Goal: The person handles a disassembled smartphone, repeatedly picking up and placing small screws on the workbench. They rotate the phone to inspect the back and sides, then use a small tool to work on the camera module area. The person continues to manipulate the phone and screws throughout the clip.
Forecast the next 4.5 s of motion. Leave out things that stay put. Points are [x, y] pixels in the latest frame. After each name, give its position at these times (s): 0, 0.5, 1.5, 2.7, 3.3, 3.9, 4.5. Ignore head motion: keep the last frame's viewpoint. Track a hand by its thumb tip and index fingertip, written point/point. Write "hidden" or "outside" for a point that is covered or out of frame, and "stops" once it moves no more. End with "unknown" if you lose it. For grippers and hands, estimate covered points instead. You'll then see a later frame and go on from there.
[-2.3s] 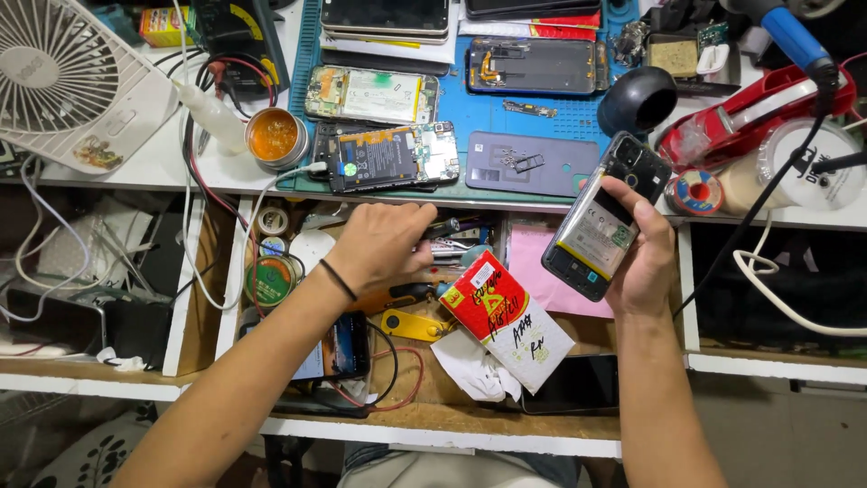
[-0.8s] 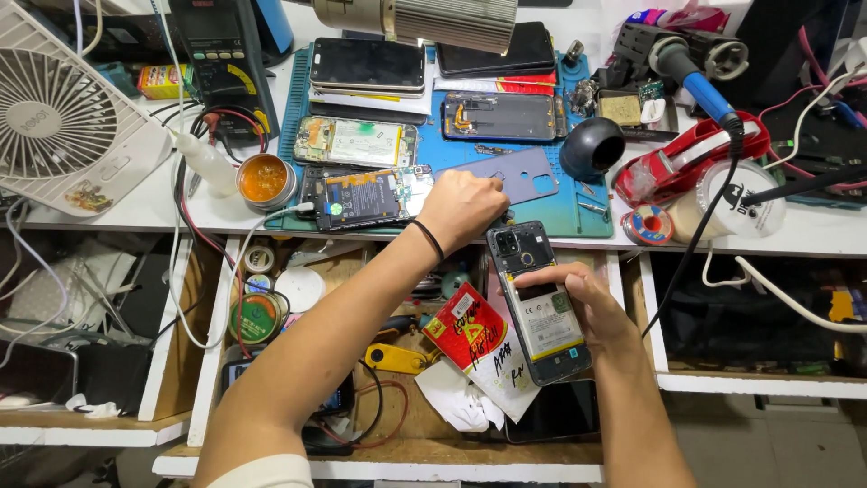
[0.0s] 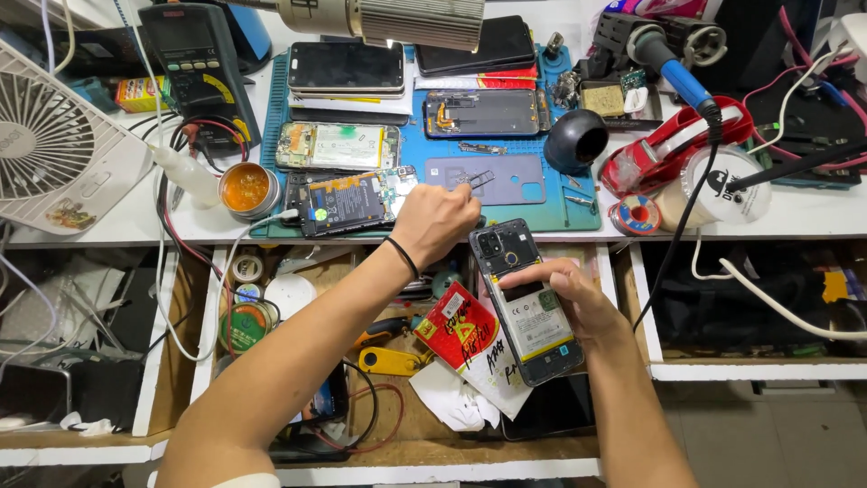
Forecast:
black smartphone with exposed white battery: [527, 301] [525, 291] [502, 268] [495, 273] stops
small dark precision screwdriver: [475, 217] [449, 179] [431, 134] [421, 237] [419, 249] [436, 261] [436, 263]
left hand: [462, 207]/[461, 213] [458, 187]/[455, 182] [443, 129]/[440, 116] [409, 221]/[390, 219] [421, 236]/[400, 233] [444, 255]/[427, 252] [444, 255]/[427, 250]
right hand: [555, 280]/[502, 281] [540, 271]/[500, 272] [503, 252]/[486, 241] [497, 254]/[476, 249] [493, 256]/[486, 263] [501, 256]/[492, 275] [500, 259]/[495, 279]

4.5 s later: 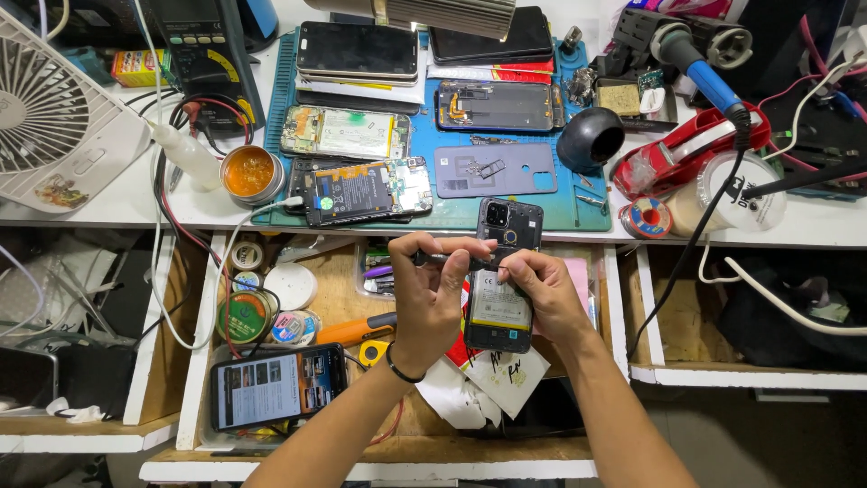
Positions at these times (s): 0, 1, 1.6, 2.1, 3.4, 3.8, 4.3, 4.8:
black smartphone with exposed white battery: [504, 275] [487, 282] [487, 285] [489, 282] [497, 282] [501, 279] [501, 277] [527, 254]
small dark precision screwdriver: [452, 262] [474, 262] [483, 259] [486, 237] [497, 230] [500, 231] [507, 240] [437, 140]
left hand: [460, 254]/[443, 249] [479, 263]/[466, 263] [492, 258]/[503, 247] [503, 238]/[523, 187] [531, 227]/[523, 180] [521, 216]/[521, 175] [524, 229]/[549, 182] [443, 143]/[442, 130]
right hand: [512, 259]/[504, 279] [495, 301]/[483, 308] [494, 296]/[484, 298] [491, 284]/[491, 283] [493, 281]/[487, 291] [495, 275]/[486, 282] [501, 279]/[497, 283] [530, 254]/[515, 253]

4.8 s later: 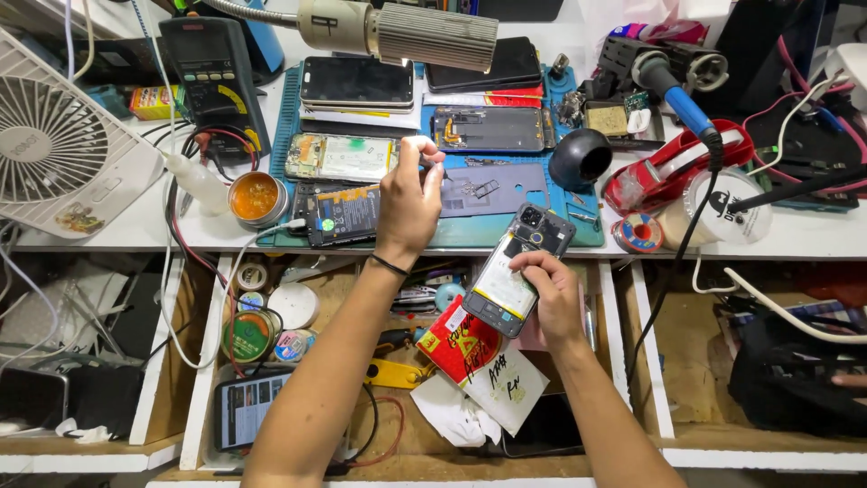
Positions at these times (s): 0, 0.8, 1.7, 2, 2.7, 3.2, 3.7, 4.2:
small dark precision screwdriver: [429, 163] [455, 154] [450, 174] [458, 176] [456, 177] [459, 181] [457, 184] [441, 185]
left hand: [435, 165]/[433, 153] [463, 160]/[468, 150] [441, 175]/[464, 154] [449, 170]/[460, 173] [444, 178]/[445, 177] [447, 181]/[466, 177] [437, 192]/[449, 184] [424, 182]/[438, 170]

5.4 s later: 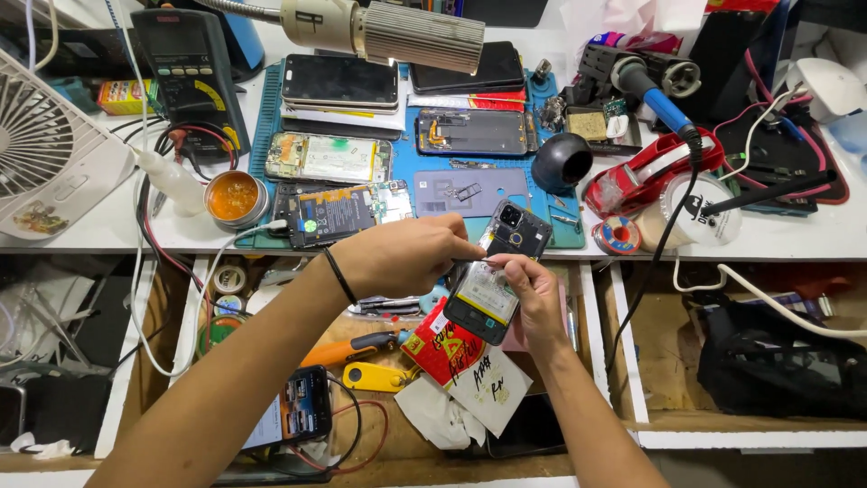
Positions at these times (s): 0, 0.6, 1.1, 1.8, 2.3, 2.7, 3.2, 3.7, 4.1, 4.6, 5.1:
black smartphone with exposed white battery: [497, 272] [494, 277] [490, 283] [490, 286] [491, 285] [489, 285] [482, 289] [475, 291] [471, 290] [469, 292] [467, 296]
small dark precision screwdriver: [458, 259] [452, 243] [449, 268] [449, 272] [450, 273] [454, 276] [448, 269] [443, 268] [417, 266] [416, 262] [442, 259]
left hand: [443, 263]/[477, 261] [481, 263]/[497, 200] [460, 274]/[439, 239] [463, 279]/[448, 252] [459, 279]/[444, 252] [465, 285]/[455, 261] [456, 273]/[443, 246] [453, 271]/[436, 242] [435, 268]/[427, 249] [442, 268]/[443, 258] [474, 274]/[470, 234]
right hand: [506, 263]/[492, 259] [493, 269]/[487, 276] [503, 270]/[490, 290] [501, 273]/[491, 295] [498, 273]/[490, 294] [497, 273]/[490, 296] [494, 271]/[485, 296] [515, 269]/[474, 290] [471, 303]/[456, 300] [472, 311]/[458, 315] [474, 312]/[466, 315]

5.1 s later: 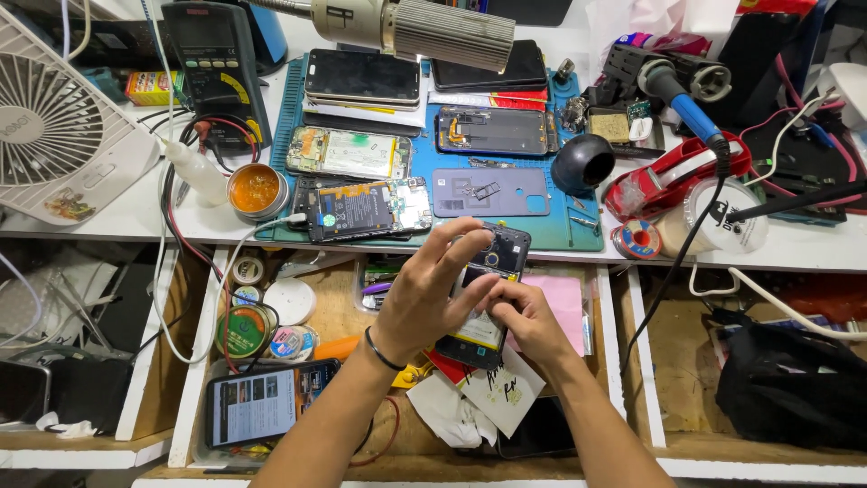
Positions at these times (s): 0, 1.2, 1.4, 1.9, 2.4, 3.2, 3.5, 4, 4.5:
black smartphone with exposed white battery: [484, 296] [497, 276] stops
small dark precision screwdriver: [463, 258] [495, 210] [505, 212] [502, 216] [501, 212] [493, 210] [490, 222] [487, 214] [480, 181]
left hand: [495, 274]/[493, 233] [514, 204]/[517, 165] [516, 219]/[547, 171] [530, 207]/[535, 169] [517, 204]/[528, 171] [524, 202]/[518, 164] [516, 217]/[542, 180] [510, 208]/[528, 171] [497, 190]/[503, 148]
right hand: [491, 311]/[482, 315] [498, 274]/[519, 222] [503, 273]/[531, 222] [502, 272]/[536, 216] [503, 272]/[538, 219] [502, 275]/[537, 221] [506, 272]/[539, 221] [502, 274]/[537, 221] [500, 274]/[519, 220]

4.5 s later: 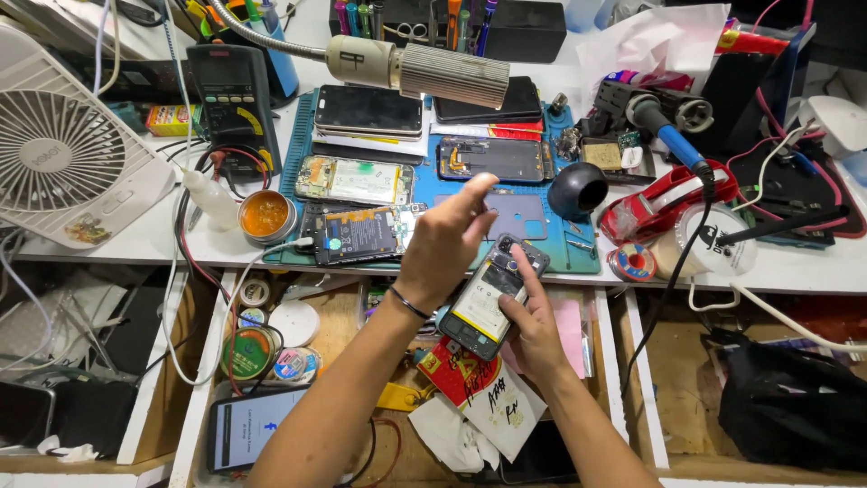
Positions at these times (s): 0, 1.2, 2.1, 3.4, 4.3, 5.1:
black smartphone with exposed white battery: [493, 296] [524, 289] [522, 290] [511, 294] [505, 295] [498, 292]
small dark precision screwdriver: [478, 206] [467, 187] [469, 255] [481, 270] [471, 259] [492, 282]
left hand: [494, 215]/[499, 176] [464, 184]/[478, 165] [467, 256]/[455, 227] [477, 275]/[473, 249] [471, 268]/[466, 240] [508, 297]/[529, 277]
right hand: [499, 295]/[516, 243] [529, 293]/[517, 274] [525, 283]/[519, 284] [522, 281]/[512, 301] [507, 305]/[500, 307] [490, 323]/[480, 328]

